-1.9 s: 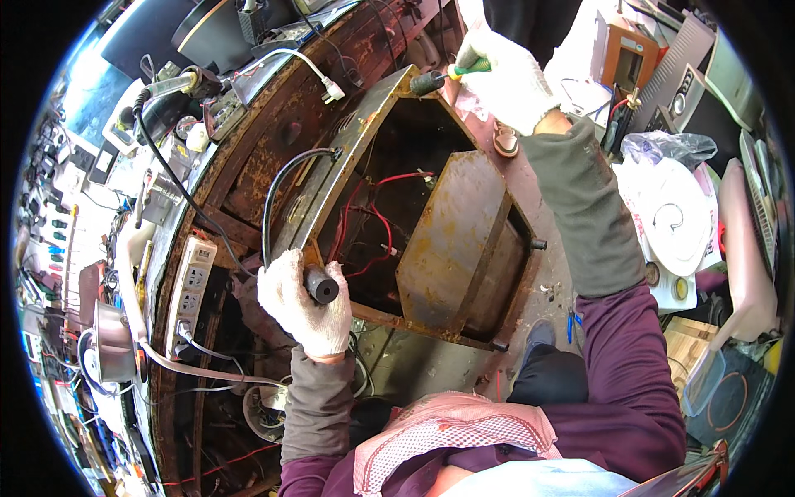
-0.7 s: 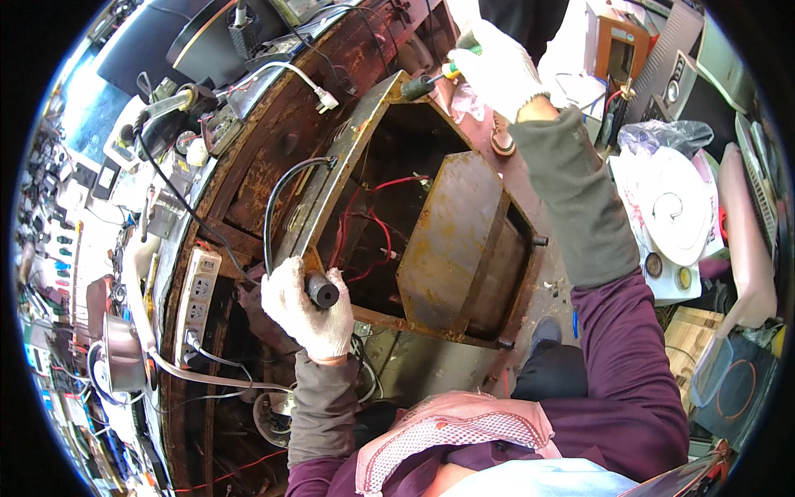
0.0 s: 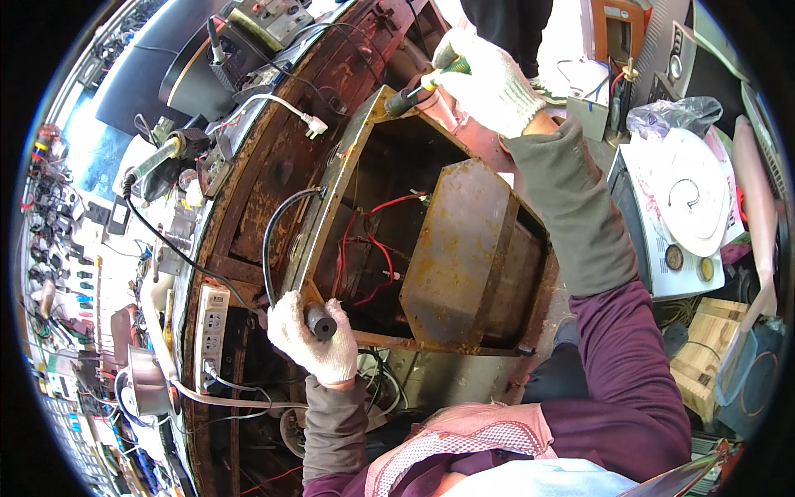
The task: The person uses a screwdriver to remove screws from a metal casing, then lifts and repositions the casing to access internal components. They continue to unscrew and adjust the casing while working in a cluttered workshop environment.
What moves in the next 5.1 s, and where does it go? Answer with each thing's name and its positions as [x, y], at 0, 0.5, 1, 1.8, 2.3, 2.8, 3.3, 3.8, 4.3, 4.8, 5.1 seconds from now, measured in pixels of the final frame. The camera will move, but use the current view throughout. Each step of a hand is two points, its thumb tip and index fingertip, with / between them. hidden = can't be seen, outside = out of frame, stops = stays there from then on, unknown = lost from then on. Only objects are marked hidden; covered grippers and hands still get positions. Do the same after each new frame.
green and yellow screwdriver: [435, 80] [435, 78] [436, 81] [434, 83] [429, 72] [427, 78] [435, 79] [427, 63] [422, 65] [509, 116] [515, 290]
rusty metal casing with rubber feet: [410, 234] [405, 236] [406, 235] [406, 235] [397, 238] [394, 244] [401, 241] [404, 241] [403, 242] [409, 242] [412, 245]
left hand: [329, 307]/[291, 295] [324, 307]/[289, 293] [324, 305]/[288, 293] [322, 304]/[288, 292] [315, 332]/[285, 297] [392, 123]/[377, 98] [402, 115]/[389, 100] [408, 112]/[393, 98] [407, 113]/[388, 100] stops
right hand: [435, 76]/[438, 67] [430, 77]/[433, 62] [435, 73]/[442, 61] [430, 86]/[429, 72] [426, 73]/[421, 64] [420, 78]/[423, 61] [430, 75]/[430, 67] [419, 70]/[409, 56] [413, 67]/[407, 37] [523, 75]/[518, 63] [493, 249]/[493, 247]

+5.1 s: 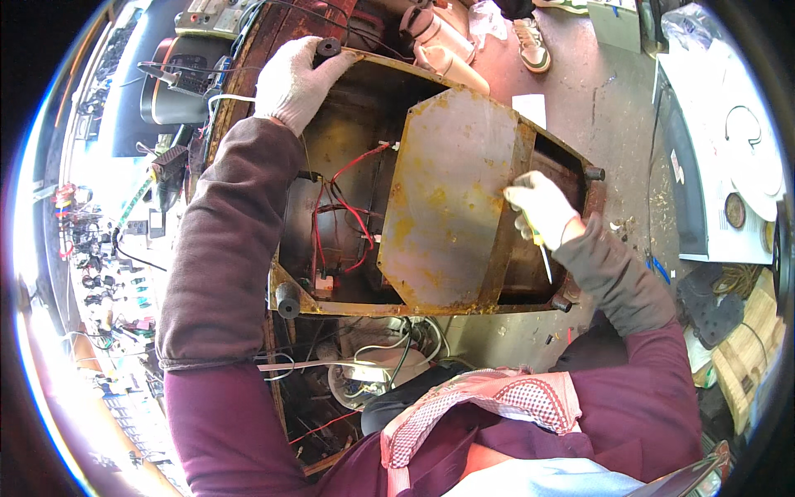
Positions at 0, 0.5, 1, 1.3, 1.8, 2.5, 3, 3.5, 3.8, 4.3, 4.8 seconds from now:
green and yellow screwdriver: [538, 239] [531, 267] [522, 260] [527, 259] [530, 258] [515, 260] [473, 240] [458, 231] [458, 235] [451, 235] [447, 235]
rusty metal cover plate: [450, 201] [448, 203] [437, 210] [437, 218] [435, 232] [404, 233] [367, 200] [355, 193] [358, 190] [350, 192] [342, 204]
left hand: [352, 58]/[330, 54] [340, 57]/[320, 47] [406, 282]/[367, 243] [423, 281]/[400, 252] [425, 298]/[415, 273] [376, 323]/[373, 302] [347, 313]/[344, 308] [336, 310]/[331, 305] [336, 311]/[333, 308] [326, 310]/[325, 310] [327, 307]/[330, 309]
right hand: [505, 191]/[511, 188] [499, 220]/[512, 199] [495, 217]/[508, 199] [502, 212]/[509, 195] [509, 211]/[509, 196] [499, 210]/[494, 191] [445, 186]/[438, 172] [428, 182]/[426, 172] [433, 182]/[427, 169] [417, 183]/[443, 183] [415, 177]/[431, 184]

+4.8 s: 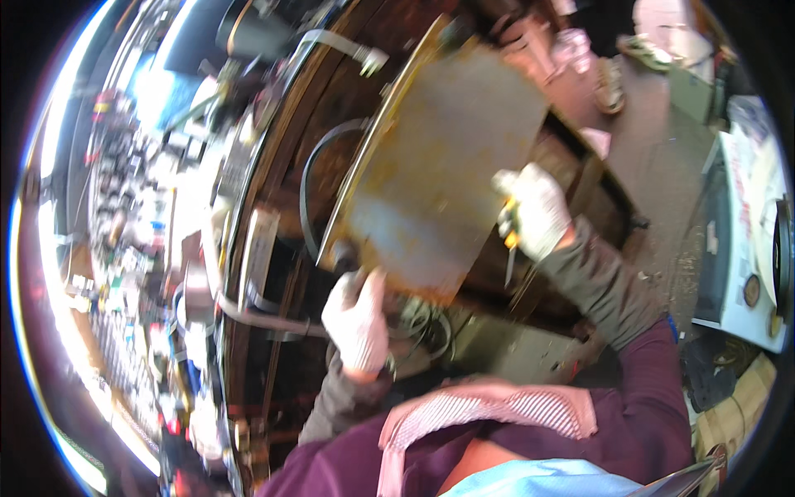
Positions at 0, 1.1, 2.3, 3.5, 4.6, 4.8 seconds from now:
rusty metal cover plate: [441, 174] [442, 175] [432, 189] [438, 163] stops
left hand: [375, 274]/[376, 277] [361, 252]/[333, 235] [378, 282]/[323, 235] [357, 268]/[321, 222] [472, 34]/[444, 22] [472, 35]/[443, 23]
right hand: [498, 172]/[509, 184] [481, 176]/[509, 185] [477, 177]/[501, 185] [470, 184]/[491, 182] [486, 155]/[498, 183] [488, 153]/[496, 183]

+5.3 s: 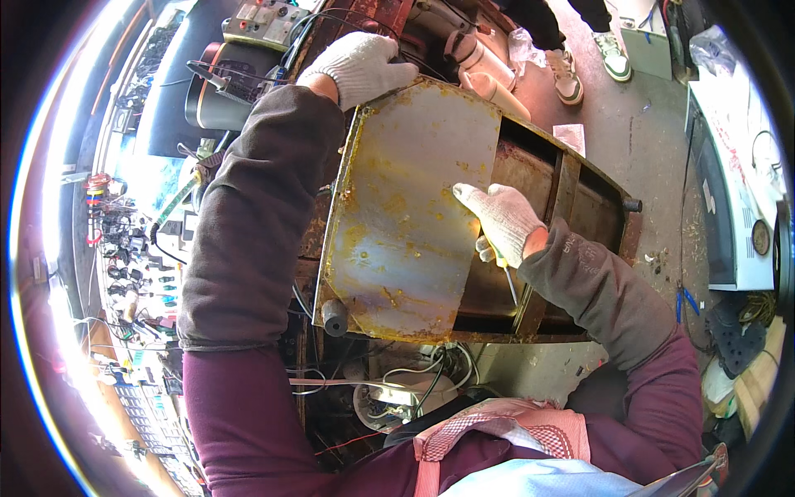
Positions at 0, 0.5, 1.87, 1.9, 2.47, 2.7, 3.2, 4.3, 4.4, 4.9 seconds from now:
green and yellow screwdriver: [503, 262] [498, 257] [501, 296] [501, 296] [498, 300] [497, 300] [494, 302] [511, 293] [512, 295] [506, 313]
rusty metal cover plate: [412, 207] [407, 206] [405, 221] [407, 220] [406, 227] [407, 229] [410, 228] [408, 225] [414, 229] [409, 238]
rusty metal casing with rubber feet: [466, 217] [466, 217] [466, 217] [466, 217] [466, 217] [466, 217] [466, 217] [464, 227] [471, 232] [471, 240]
left hand: [412, 71]/[384, 64] [400, 82]/[369, 62] [366, 305]/[305, 283] [366, 303]/[309, 284] [362, 298]/[314, 283] [360, 302]/[314, 285] [360, 298]/[315, 281] [364, 312]/[324, 264] [363, 312]/[326, 262] [363, 309]/[318, 261]
right hand: [456, 186]/[476, 212] [454, 182]/[474, 208] [439, 252]/[470, 256] [439, 251]/[469, 256] [433, 254]/[463, 255] [437, 253]/[465, 253] [439, 252]/[467, 255] [452, 258]/[463, 259] [453, 256]/[462, 260] [448, 272]/[467, 291]

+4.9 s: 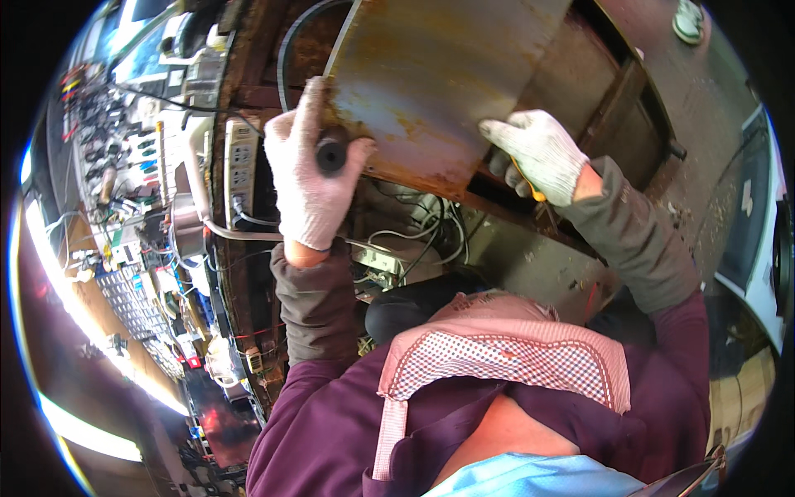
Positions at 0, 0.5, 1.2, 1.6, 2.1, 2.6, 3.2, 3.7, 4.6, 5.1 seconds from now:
green and yellow screwdriver: [537, 194] [536, 198] [550, 172] hidden hidden hidden hidden hidden [518, 200] [516, 190]
rusty metal cover plate: [441, 75] [443, 51] [451, 44] [444, 42] [461, 24] [413, 33] [408, 29] [430, 39] [447, 103] [438, 98]
rusty metal casing with rubber feet: [503, 106] [511, 89] [512, 74] [519, 79] [542, 82] [547, 105] [549, 104] [528, 99] [527, 134] [522, 126]
left hand: [365, 151]/[318, 84] [356, 154]/[308, 92] [359, 160]/[314, 99] [348, 160]/[306, 96] [353, 146]/[313, 88] [330, 149]/[289, 107] [336, 146]/[272, 105] [339, 149]/[292, 101] [362, 106]/[344, 78] [367, 107]/[346, 77]
right hand: [479, 126]/[495, 155] [478, 134]/[489, 165] [493, 115]/[504, 134] [484, 112]/[494, 133] [508, 113]/[516, 118] [660, 214]/[663, 216] [675, 240]/[678, 237] [687, 233]/[690, 230] [497, 170]/[501, 155] [486, 180]/[490, 167]

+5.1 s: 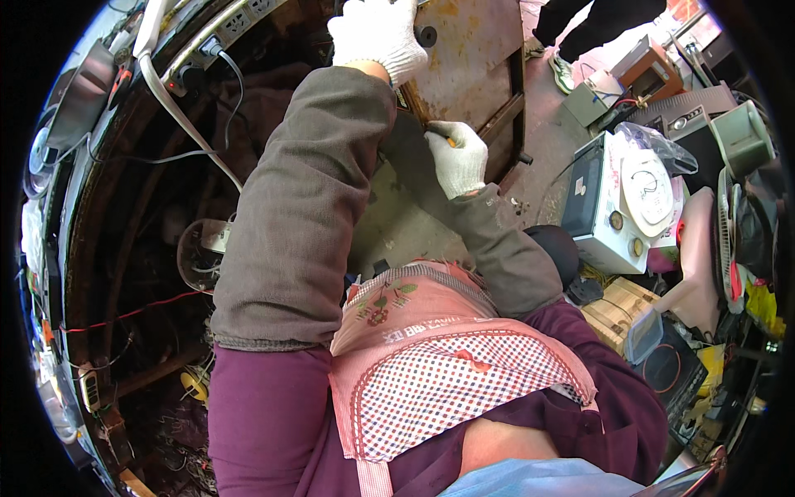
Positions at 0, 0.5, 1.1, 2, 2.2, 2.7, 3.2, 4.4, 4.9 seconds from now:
green and yellow screwdriver: [451, 143] hidden hidden [452, 156] [486, 121] [480, 139] [477, 144] [468, 140] [465, 142]
rusty metal cover plate: [466, 56] [467, 50] [467, 37] [464, 49] [460, 58] [461, 55] [463, 58] [479, 37] [466, 39]
rusty metal casing with rubber feet: [460, 106] [465, 98] [476, 99] [460, 102] [451, 107] [453, 104] [455, 108] [467, 94] [458, 100]
right hand: [428, 132]/[433, 124] [416, 133]/[425, 127] [417, 133]/[423, 126] [460, 116]/[471, 107] [503, 117]/[516, 99] [493, 141]/[504, 131] [488, 141]/[501, 131] [472, 137]/[481, 125] [470, 141]/[480, 121]

